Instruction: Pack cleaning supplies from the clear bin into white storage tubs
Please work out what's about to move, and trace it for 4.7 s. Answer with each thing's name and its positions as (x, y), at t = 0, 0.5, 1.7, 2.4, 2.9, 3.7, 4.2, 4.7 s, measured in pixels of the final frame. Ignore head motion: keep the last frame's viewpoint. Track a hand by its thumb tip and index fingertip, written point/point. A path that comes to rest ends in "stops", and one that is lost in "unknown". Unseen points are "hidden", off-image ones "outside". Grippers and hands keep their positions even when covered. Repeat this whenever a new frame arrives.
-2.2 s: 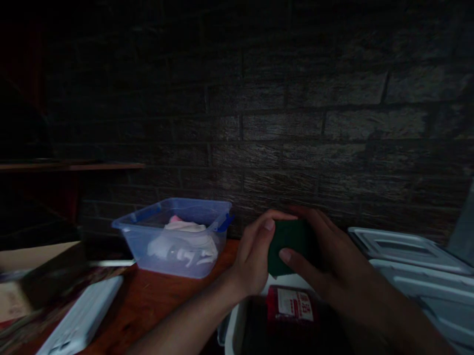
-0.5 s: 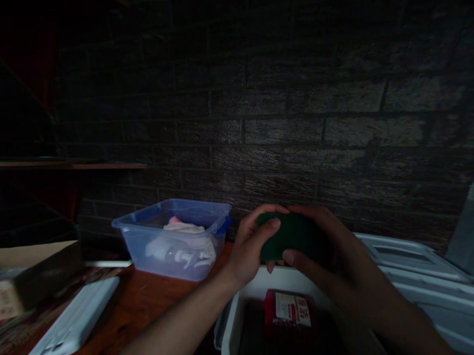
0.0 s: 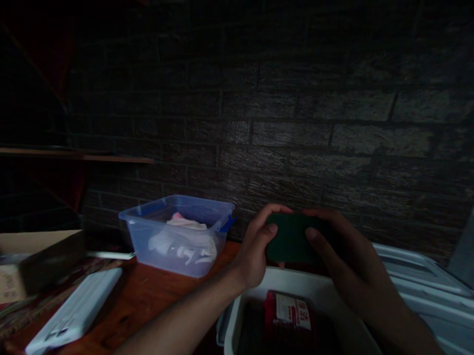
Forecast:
green and yellow sponge: (298, 239) (308, 244) (300, 246) (294, 236) (297, 243) (290, 234) (295, 248) (286, 235)
left hand: (282, 224)/(290, 215) (317, 265)/(308, 221) (297, 232)/(300, 223) (278, 215)/(282, 212) (286, 223)/(289, 217) (271, 211)/(279, 211) (267, 219)/(288, 221) (255, 208)/(276, 211)
right hand: (310, 234)/(304, 216) (306, 233)/(308, 225) (321, 220)/(316, 233) (297, 261)/(304, 215) (315, 225)/(306, 226) (298, 266)/(300, 216) (323, 219)/(306, 229) (294, 259)/(298, 214)

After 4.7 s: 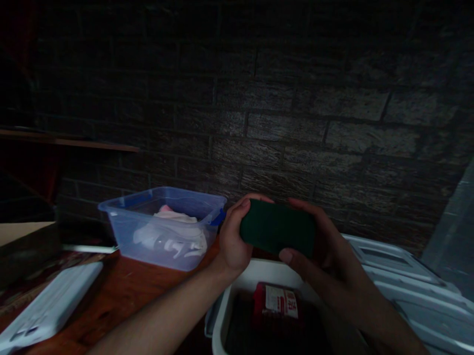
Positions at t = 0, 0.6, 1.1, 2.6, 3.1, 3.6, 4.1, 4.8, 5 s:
green and yellow sponge: (278, 229) (294, 228) (284, 222) (306, 214) (283, 212) (291, 237) (296, 256) (280, 309) (278, 315)
left hand: (248, 201)/(268, 205) (288, 232)/(280, 197) (262, 202)/(271, 194) (285, 236)/(296, 206) (275, 202)/(271, 196) (282, 225)/(282, 219) (286, 262)/(292, 248) (270, 324)/(270, 309) (263, 332)/(268, 314)
right hand: (286, 252)/(291, 208) (322, 210)/(310, 205) (288, 251)/(306, 196) (329, 216)/(335, 200) (313, 220)/(318, 196) (313, 244)/(309, 225) (323, 285)/(319, 248) (306, 331)/(301, 318) (305, 341)/(300, 322)

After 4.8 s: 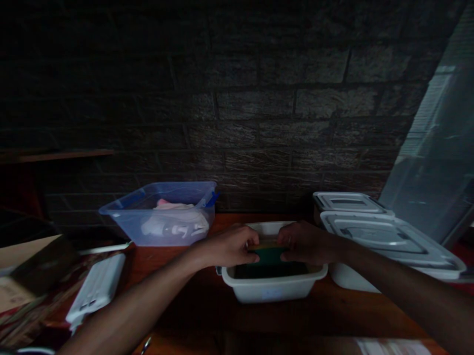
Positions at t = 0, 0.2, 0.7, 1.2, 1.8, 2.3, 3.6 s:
green and yellow sponge: (269, 252) (268, 257) (271, 265) (272, 264) (272, 266) (261, 263) (261, 263)
left hand: (259, 260)/(259, 252) (256, 266)/(259, 256) (257, 268)/(259, 262) (255, 271)/(261, 266) (254, 271)/(261, 265) (264, 235)/(261, 239) (246, 224)/(250, 224)
right hand: (283, 258)/(281, 253) (284, 264)/(281, 256) (288, 263)/(286, 264) (289, 265)/(287, 264) (289, 269)/(287, 265) (282, 232)/(284, 235) (277, 224)/(277, 230)

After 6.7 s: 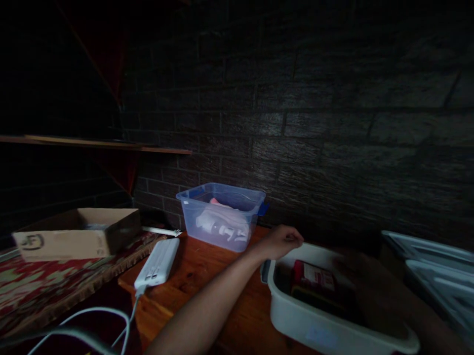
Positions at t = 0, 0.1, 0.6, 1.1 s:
left hand: (304, 245)/(306, 244) (304, 244)/(305, 243) (308, 244)/(305, 242) (322, 250)/(326, 250)

